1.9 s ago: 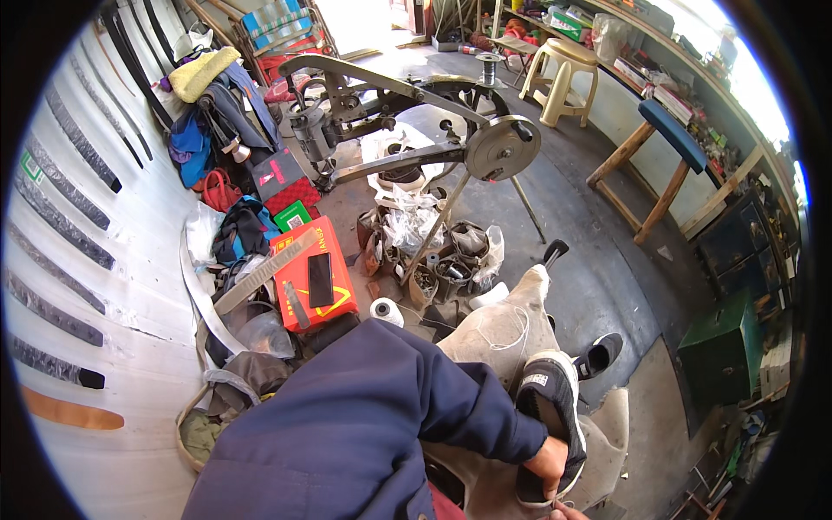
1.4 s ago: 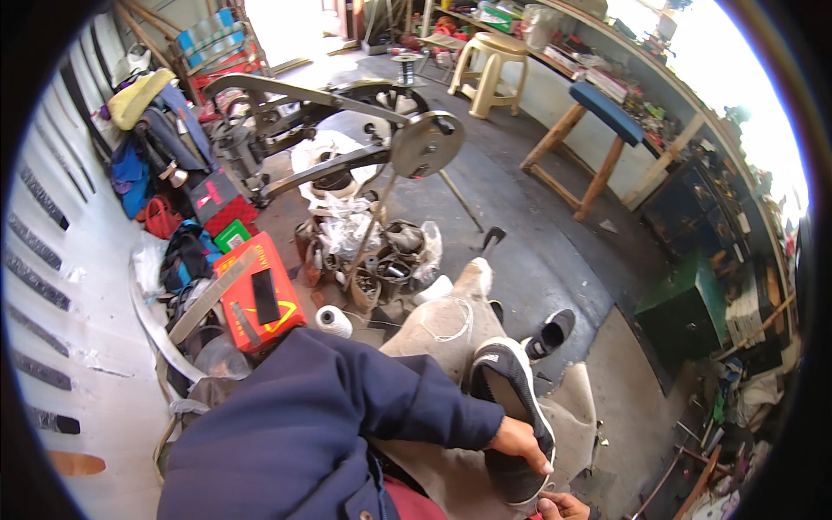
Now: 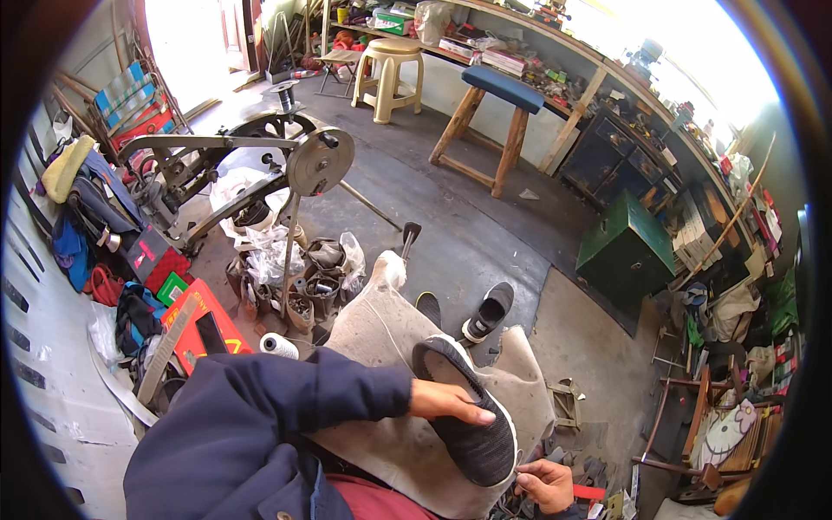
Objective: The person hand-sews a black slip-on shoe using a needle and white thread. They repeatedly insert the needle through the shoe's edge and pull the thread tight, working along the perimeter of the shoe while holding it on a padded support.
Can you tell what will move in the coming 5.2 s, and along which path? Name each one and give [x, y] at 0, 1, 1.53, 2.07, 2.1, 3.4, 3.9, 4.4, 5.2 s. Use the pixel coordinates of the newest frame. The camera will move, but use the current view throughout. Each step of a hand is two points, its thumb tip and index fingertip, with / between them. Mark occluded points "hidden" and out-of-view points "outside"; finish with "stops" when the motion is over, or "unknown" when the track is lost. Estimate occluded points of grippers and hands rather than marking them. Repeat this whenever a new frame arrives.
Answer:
metal sewing awl needle: [521, 473] [515, 471] [522, 476] [586, 498] [582, 500] [507, 490] [538, 485] [523, 488] [574, 500]
white sewing thread: [386, 330] [386, 330] [516, 463] [544, 470] [545, 472] [492, 466] [501, 467] [500, 462] [534, 464]
left hand: [492, 417]/[486, 431] [509, 435]/[489, 446] [505, 428]/[494, 443] [500, 413]/[495, 432] [500, 414]/[495, 433] [493, 469]/[503, 463] [491, 466]/[513, 463] [507, 453]/[505, 451] [504, 443]/[501, 441]
right hand: [516, 479]/[513, 471] [509, 476]/[509, 473] [506, 479]/[525, 485] [599, 486]/[578, 495] [592, 487]/[571, 496] [499, 491]/[500, 488] [535, 492]/[526, 490] [521, 491]/[519, 480] [579, 492]/[576, 490]

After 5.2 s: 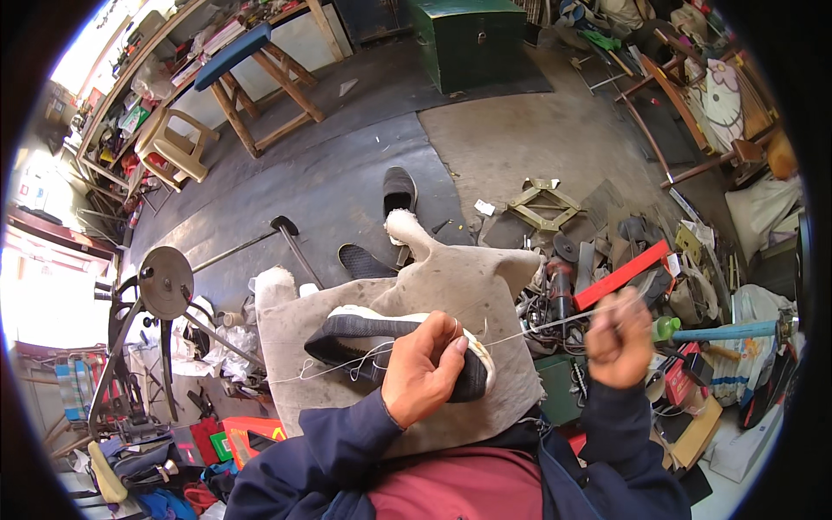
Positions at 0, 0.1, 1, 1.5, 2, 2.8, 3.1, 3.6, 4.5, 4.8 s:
metal sewing awl needle: [614, 326] [638, 318] [546, 322] [513, 347] [515, 360] [507, 365] [509, 366] [495, 360] [490, 380] [491, 379]
white sewing thread: [520, 334] [488, 333] [482, 331] [293, 359] [291, 369] [289, 345] [285, 350] [262, 370] stops
left hand: [464, 342]/[460, 344] [465, 340]/[461, 343] [382, 323]/[401, 331] [185, 321]/[193, 314] [189, 327]/[199, 325] [266, 343]/[259, 324] [399, 373]/[408, 358] [446, 369]/[452, 360] [428, 365]/[440, 344] [431, 365]/[442, 344]
right hand: [612, 313]/[605, 314] [643, 287]/[636, 286] [523, 329]/[529, 335] [472, 378]/[503, 343] [474, 379]/[511, 369] [473, 403]/[502, 369] [476, 401]/[502, 371] [464, 388]/[492, 362] [502, 394]/[482, 364] [505, 396]/[482, 365]

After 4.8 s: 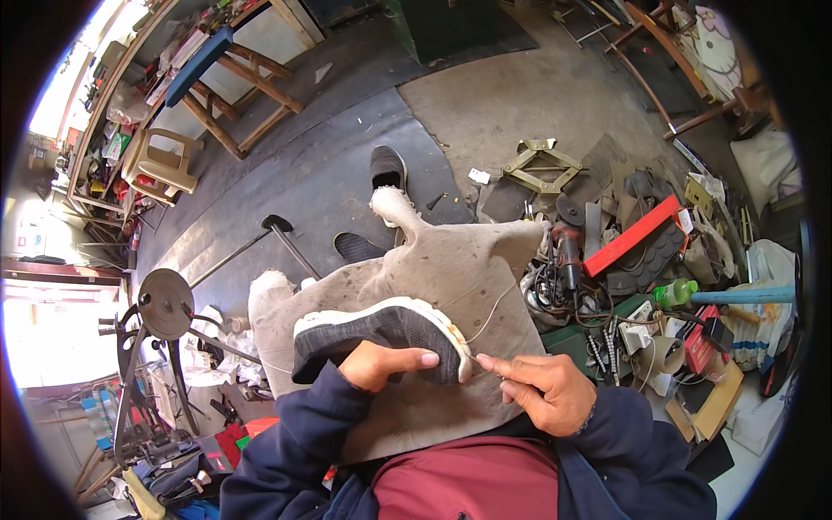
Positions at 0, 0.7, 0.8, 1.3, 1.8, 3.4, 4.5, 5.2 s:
black slip-on shoe with white sole: [381, 337] [363, 339] [364, 337] [389, 313] [371, 332] [359, 365] [404, 356] [403, 360]
metal sewing awl needle: [493, 372] [509, 349] [505, 346] hidden hidden [536, 331] [551, 353] [541, 329]
white sewing thread: [491, 312] [491, 312] [491, 312] [491, 312] [491, 312] [491, 312] [517, 348] [516, 328]
left hand: [429, 360]/[440, 334] [472, 355]/[469, 360] [477, 353]/[472, 359] [498, 330]/[498, 333] [480, 316]/[494, 323] [437, 353]/[471, 346] [446, 317]/[472, 320] [400, 370]/[390, 371]
right hand: [509, 389]/[481, 358] [513, 356]/[495, 348] [507, 352]/[491, 345] [499, 343]/[489, 334] [520, 335]/[513, 331] [534, 340]/[528, 333] [585, 347]/[548, 302] [495, 358]/[532, 343]

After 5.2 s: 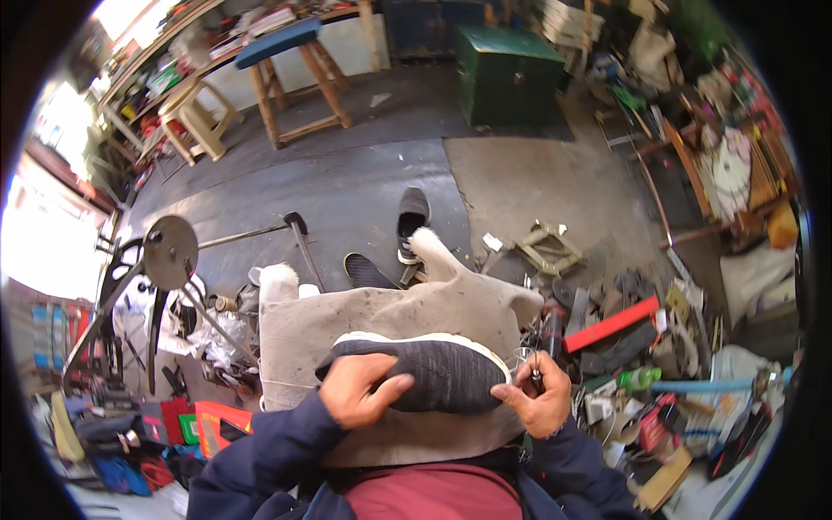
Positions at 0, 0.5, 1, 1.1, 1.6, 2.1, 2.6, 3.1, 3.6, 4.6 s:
black slip-on shoe with white sole: [419, 373] [406, 372] [406, 362] [405, 361] [402, 364] [404, 368] [413, 372] [406, 376] [409, 370] [397, 366]
metal sewing awl needle: [536, 373] [534, 373] [519, 395] [518, 395] [582, 370] [578, 368] [524, 373] [522, 381] [527, 373] [514, 398]
white sewing thread: [520, 365] [320, 358] [505, 382] [502, 378] [516, 363] [516, 366] [508, 359] [289, 378] [286, 378] [358, 370]
left hand: [410, 383]/[396, 384] [251, 336]/[269, 341] [493, 386]/[504, 378] [488, 381]/[496, 374] [485, 364]/[484, 360] [489, 361]/[486, 356] [444, 338]/[458, 335] [190, 324]/[200, 321] [226, 329]/[234, 330] [486, 400]/[498, 342]
right hand: [493, 389]/[525, 384] [493, 387]/[521, 381] [524, 406]/[513, 389] [519, 401]/[508, 386] [600, 345]/[583, 342] [568, 362]/[549, 373] [485, 396]/[513, 382] [475, 389]/[516, 387] [485, 380]/[520, 381] [518, 410]/[508, 380]

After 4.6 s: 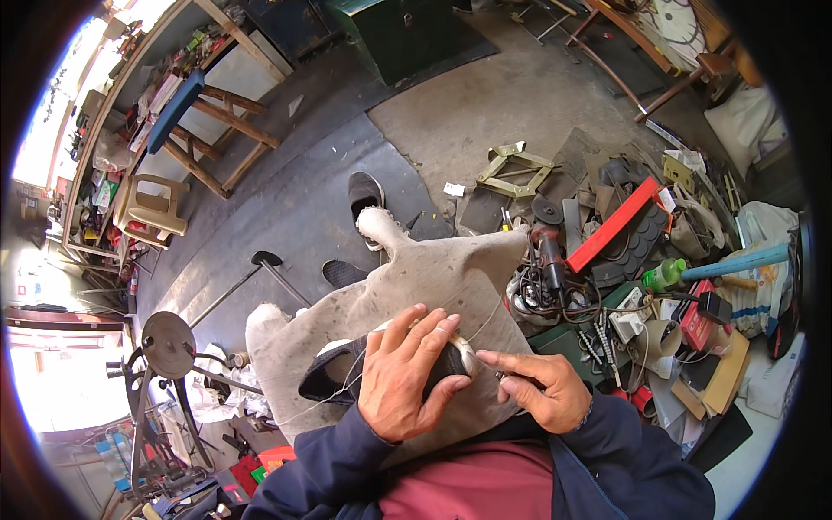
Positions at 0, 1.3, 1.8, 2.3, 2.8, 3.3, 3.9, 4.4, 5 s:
black slip-on shoe with white sole: [380, 368] [389, 367] [385, 360] [397, 362] [397, 362] [380, 372] [404, 355] [402, 353] [394, 359]
metal sewing awl needle: [497, 372] [481, 343] [479, 338] [496, 336] [506, 327] [505, 331] [504, 332] [504, 330] [516, 333]
white sewing thread: [341, 390] [341, 390] [341, 390] [292, 379] [342, 384] [284, 405] [309, 401] stops
left hand: [466, 383]/[453, 318] [466, 366]/[462, 316] [465, 360]/[459, 310] [207, 380]/[228, 385] [300, 408]/[292, 395] [323, 398]/[329, 405] [400, 348]/[435, 344] [411, 346]/[451, 336] [381, 348]/[436, 355]
right hand: [506, 383]/[482, 354] [494, 350]/[477, 347] [482, 345]/[479, 341] [506, 339]/[493, 335] [510, 332]/[503, 329] [508, 336]/[501, 332] [507, 336]/[501, 333] [502, 335]/[500, 330] [503, 357]/[511, 331]

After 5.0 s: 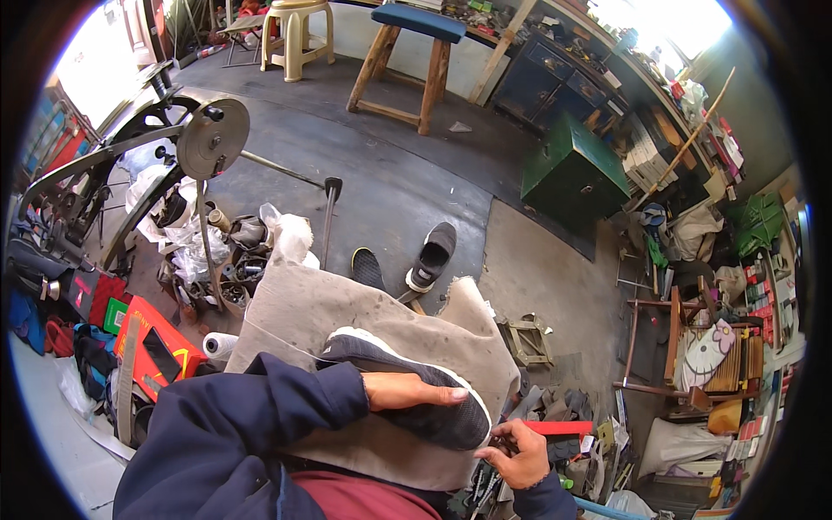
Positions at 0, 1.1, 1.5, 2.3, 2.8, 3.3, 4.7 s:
black slip-on shoe with white sole: [408, 387] [412, 390] [408, 388] [412, 382] [409, 389] [404, 381] [432, 389]
metal sewing awl needle: [501, 441] [529, 464] [502, 444] [509, 436] [509, 431] [507, 429] [480, 433]
white sewing thread: [299, 348] [499, 452] [492, 430] [501, 425] [492, 421] [338, 346] [474, 407]
left hand: [474, 390]/[450, 414] [460, 381]/[458, 401] [465, 412]/[448, 416] [461, 417]/[468, 407] [404, 421]/[382, 396] [303, 324]/[264, 332] [485, 410]/[491, 407]
right hand: [477, 448]/[497, 437] [541, 450]/[536, 457] [478, 439]/[495, 443] [492, 427]/[503, 436] [476, 427]/[497, 430] [465, 420]/[497, 420] [480, 439]/[479, 423]

